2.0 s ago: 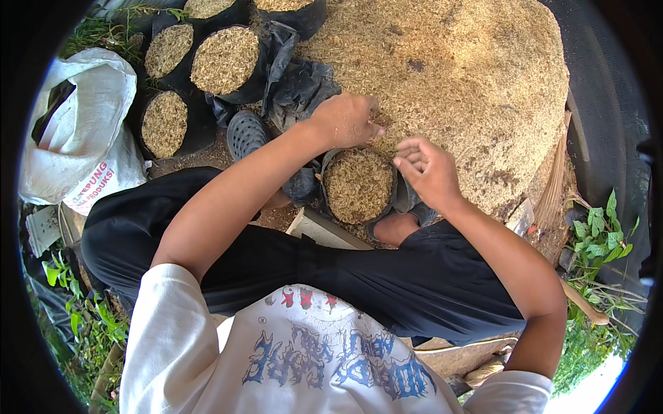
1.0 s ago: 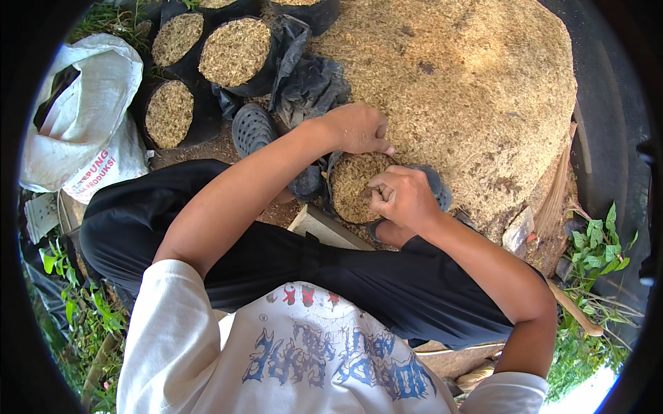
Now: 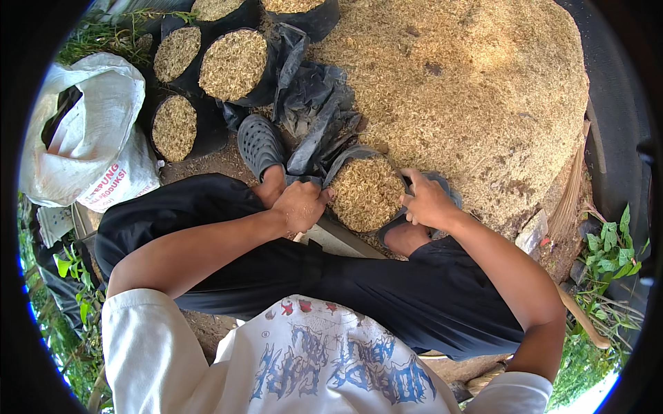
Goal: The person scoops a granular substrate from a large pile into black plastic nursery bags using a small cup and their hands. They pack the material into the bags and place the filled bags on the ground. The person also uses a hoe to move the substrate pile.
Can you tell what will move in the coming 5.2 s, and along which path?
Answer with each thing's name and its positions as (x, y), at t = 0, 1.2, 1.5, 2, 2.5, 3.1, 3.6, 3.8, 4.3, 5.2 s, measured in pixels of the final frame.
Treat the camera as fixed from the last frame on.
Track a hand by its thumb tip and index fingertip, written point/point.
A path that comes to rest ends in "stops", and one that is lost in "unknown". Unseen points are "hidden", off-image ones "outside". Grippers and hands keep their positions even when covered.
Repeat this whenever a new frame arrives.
small gray plastic cup with drainage holes: (439, 188) (439, 188) (439, 188) (439, 188) (439, 188) (439, 188) (439, 188) (421, 197) (453, 161) (483, 11)
left hand: (329, 201)/(318, 199) (339, 215)/(325, 224) (345, 213)/(332, 219) (333, 215)/(323, 223) (335, 208)/(327, 217) (335, 205)/(319, 201) (361, 175)/(344, 159) (385, 155)/(374, 141) (404, 88)/(400, 88) (401, 90)/(401, 76)
right hand: (403, 197)/(404, 176) (341, 221)/(337, 170) (354, 204)/(346, 160) (344, 183)/(338, 148) (352, 182)/(356, 143) (337, 178)/(350, 136) (426, 170)/(435, 151) (413, 184)/(422, 166) (431, 183)/(455, 142) (508, 51)/(537, 53)

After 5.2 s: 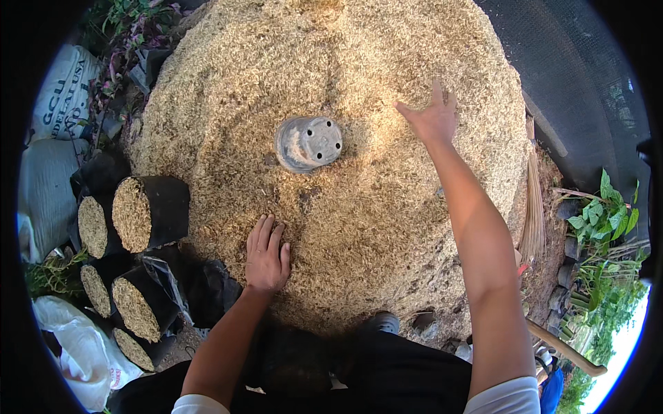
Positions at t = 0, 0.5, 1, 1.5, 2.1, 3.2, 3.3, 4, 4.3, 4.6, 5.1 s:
right hand: (398, 107)/(439, 82) (339, 150)/(363, 123) (421, 113)/(449, 84) (334, 148)/(360, 116) (440, 103)/(479, 94) (419, 110)/(455, 106) (409, 109)/(445, 105) (447, 120)/(475, 113) (436, 115)/(468, 111) (426, 120)/(452, 123) (363, 149)/(375, 140)

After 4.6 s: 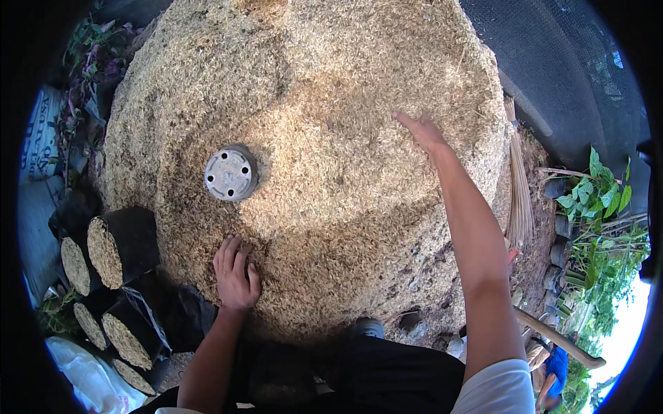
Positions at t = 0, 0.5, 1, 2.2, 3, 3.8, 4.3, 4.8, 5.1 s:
right hand: (391, 113)/(422, 112) (322, 153)/(337, 140) (349, 168)/(375, 124) (400, 109)/(415, 92) (408, 131)/(424, 130) (421, 87)/(404, 100) (404, 136)/(431, 118) (374, 135)/(400, 131) (343, 143)/(372, 130)

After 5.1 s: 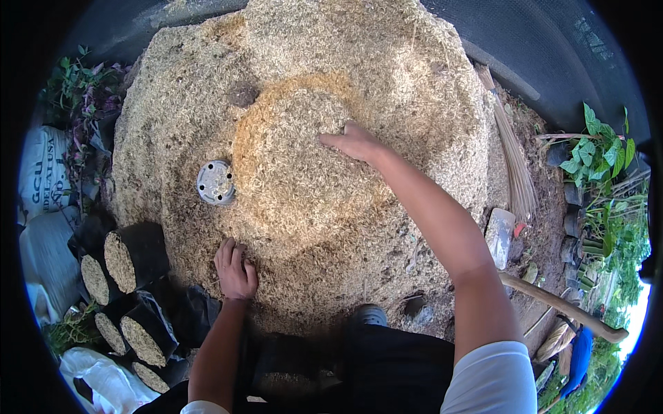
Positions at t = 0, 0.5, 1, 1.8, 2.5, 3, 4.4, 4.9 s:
left hand: (247, 264)/(242, 245) (245, 246)/(242, 234) (271, 277)/(264, 254) (274, 279)/(265, 254) (273, 279)/(266, 256) stops
right hand: (316, 138)/(347, 123) (452, 217)/(447, 212) (426, 214)/(446, 212) (353, 151)/(358, 160) (397, 185)/(399, 185) (361, 163)/(370, 167) (378, 141)/(395, 133) (321, 147)/(367, 152)

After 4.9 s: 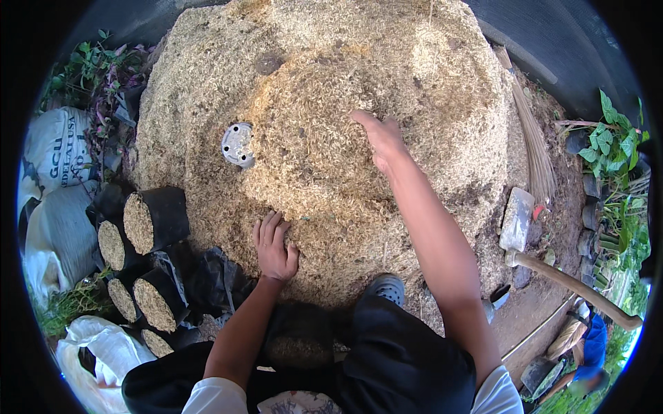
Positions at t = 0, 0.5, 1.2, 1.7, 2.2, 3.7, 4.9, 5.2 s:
left hand: (295, 244)/(288, 223) (293, 243)/(288, 223) (293, 245)/(285, 227) (293, 245)/(285, 229) (293, 244)/(286, 228) (247, 253)/(240, 243) (278, 331)/(270, 326) (248, 239)/(247, 224)
right hand: (345, 110)/(389, 121) (415, 142)/(410, 138) (393, 127)/(391, 144) (407, 103)/(390, 105) (355, 137)/(387, 141) (302, 300)/(312, 273) (275, 348)/(276, 341) (268, 286)/(268, 272)

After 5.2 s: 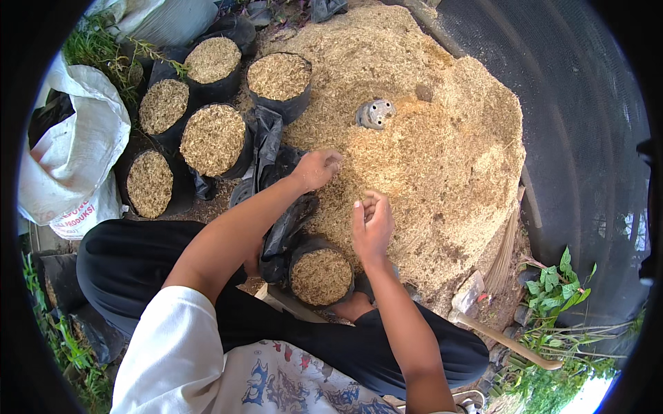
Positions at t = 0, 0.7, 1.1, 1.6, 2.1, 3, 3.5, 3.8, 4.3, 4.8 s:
small gray plastic cup with drainage holes: (375, 114) (372, 115) (376, 111) (404, 94) (381, 95) (379, 121) (407, 177) (415, 227) (362, 270) (370, 253)
left hand: (338, 169)/(340, 160) (315, 198)/(327, 174) (316, 199)/(327, 175) (317, 201)/(328, 175) (316, 201)/(328, 175) (315, 198)/(326, 173) (317, 188)/(325, 169) (322, 199)/(326, 191) (309, 263)/(287, 254) (348, 275)/(332, 284)
right hand: (358, 205)/(364, 196) (363, 130)/(376, 103) (367, 122)/(386, 98) (381, 110)/(410, 83) (370, 113)/(379, 86) (378, 128)/(384, 110) (426, 195)/(432, 172) (431, 250)/(438, 224) (373, 287)/(386, 247) (383, 270)/(396, 242)

